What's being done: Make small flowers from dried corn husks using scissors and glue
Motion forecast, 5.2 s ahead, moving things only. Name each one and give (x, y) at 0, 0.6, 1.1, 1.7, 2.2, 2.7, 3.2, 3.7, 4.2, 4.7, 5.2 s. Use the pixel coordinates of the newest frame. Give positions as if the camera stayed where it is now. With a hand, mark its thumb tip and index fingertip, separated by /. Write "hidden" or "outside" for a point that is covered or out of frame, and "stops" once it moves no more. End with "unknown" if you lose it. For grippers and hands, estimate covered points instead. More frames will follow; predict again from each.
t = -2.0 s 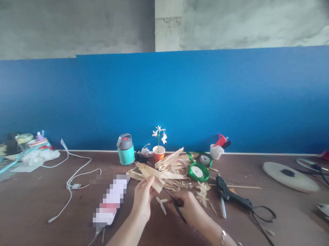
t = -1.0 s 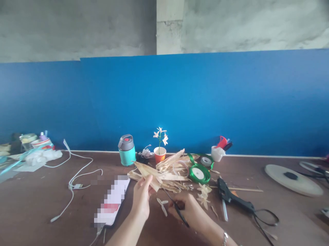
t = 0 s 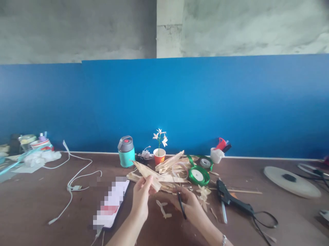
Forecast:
black-handled scissors: (180, 201) (175, 207) (177, 203) (176, 205) (176, 205) (175, 205) (176, 206) (177, 206) (177, 206) stops
left hand: (153, 176)/(155, 178) (154, 176)/(154, 179) (152, 175)/(152, 177) (155, 176)/(155, 178) (155, 176)/(155, 181) (155, 177)/(155, 182) (155, 177)/(154, 180) (156, 177)/(155, 179) (157, 177)/(156, 182) (157, 179)/(157, 185) (153, 174)/(152, 181)
right hand: (170, 199)/(171, 195) (164, 210)/(165, 211) (169, 209)/(170, 211) (167, 210)/(168, 211) (166, 209)/(168, 211) (166, 210)/(168, 213) (166, 208)/(169, 214) (165, 210)/(170, 217) (169, 215)/(169, 215) (172, 217)/(173, 221) (171, 216)/(171, 216)

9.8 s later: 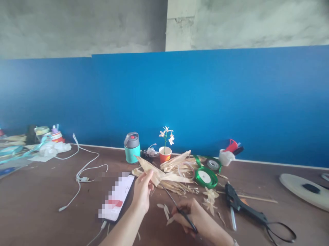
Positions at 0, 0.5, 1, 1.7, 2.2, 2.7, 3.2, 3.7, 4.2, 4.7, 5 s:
black-handled scissors: (180, 210) (181, 210) (182, 208) (182, 209) (182, 208) (182, 208) (182, 205) (184, 199) (179, 203) (181, 203) (181, 206)
tapered dried corn husk: (151, 170) (153, 170) (155, 171) (157, 173) (158, 172) (159, 172) (156, 171) (167, 180) (158, 171) (150, 169) (150, 172)
left hand: (154, 171)/(154, 173) (157, 172)/(157, 177) (160, 173)/(159, 177) (162, 175)/(160, 183) (163, 176)/(162, 182) (163, 176)/(163, 181) (161, 175)/(159, 182) (175, 188)/(175, 187) (157, 172)/(151, 166) (161, 175)/(162, 174) (163, 177)/(165, 181)
right hand: (172, 218)/(172, 218) (170, 215)/(172, 216) (172, 213)/(173, 215) (171, 215)/(174, 216) (173, 215)/(174, 216) (174, 215)/(174, 215) (172, 209)/(174, 209) (173, 199)/(178, 194) (175, 210)/(173, 206) (172, 210)/(172, 209) (176, 214)/(173, 215)

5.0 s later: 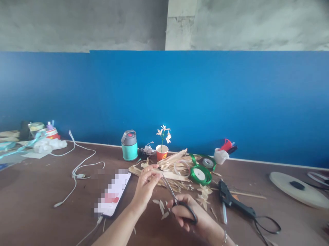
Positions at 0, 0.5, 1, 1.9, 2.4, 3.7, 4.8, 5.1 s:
black-handled scissors: (176, 202) (180, 195) (181, 197) (176, 182) stops
small corn husk petal: (157, 170) (148, 162) (164, 184) (171, 193) (171, 192) (171, 193) (173, 192) (168, 186)
left hand: (159, 174)/(161, 179) (149, 169)/(153, 173) (163, 186)/(166, 191) (168, 194)/(169, 192) (170, 191)/(171, 189) (163, 193)/(165, 197) (168, 192)/(170, 198) (162, 188)/(164, 195)
right hand: (171, 209)/(168, 210) (172, 199)/(173, 195) (175, 197)/(179, 192) (175, 196)/(171, 193) (173, 194)/(172, 198) (179, 194)/(177, 200) (179, 194)/(176, 199) (182, 192)/(180, 195)

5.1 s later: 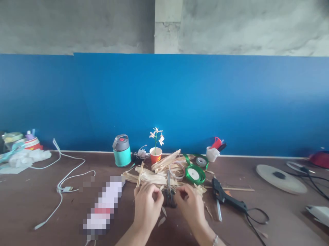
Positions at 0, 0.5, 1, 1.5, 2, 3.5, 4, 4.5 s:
left hand: (157, 193)/(159, 200) (162, 195)/(164, 189) (162, 196)/(164, 202) (155, 188)/(155, 194) (157, 194)/(160, 198) (163, 195)/(166, 197) (164, 197)/(165, 202) (156, 192)/(160, 195)
right hand: (178, 194)/(176, 198) (174, 193)/(171, 198) (172, 198)/(168, 204) (171, 196)/(166, 200) (169, 200)/(165, 201) (172, 197)/(170, 201) (173, 197)/(173, 205) (176, 191)/(175, 198)

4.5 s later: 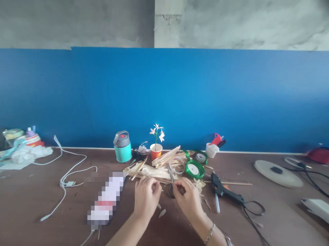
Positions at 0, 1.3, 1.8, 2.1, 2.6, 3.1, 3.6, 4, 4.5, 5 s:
small corn husk petal: (162, 213) (162, 213) (162, 215) (163, 200) (167, 190) (168, 187) (168, 183) (168, 183) (168, 186) (168, 187)
left hand: (157, 185)/(160, 188) (158, 186)/(160, 190) (156, 190)/(161, 191) (155, 187)/(162, 186) (165, 188)/(167, 192) (161, 191)/(167, 186) (163, 183)/(165, 188) (162, 186)/(165, 177) (164, 187)/(165, 191) (160, 187)/(162, 192)
right hand: (176, 185)/(175, 191) (178, 188)/(176, 191) (168, 211)/(164, 214) (170, 199)/(168, 204) (170, 187)/(172, 194) (171, 186)/(172, 193) (171, 187)/(169, 183) (172, 182)/(173, 189) (170, 189)/(168, 191) (174, 190)/(173, 195)

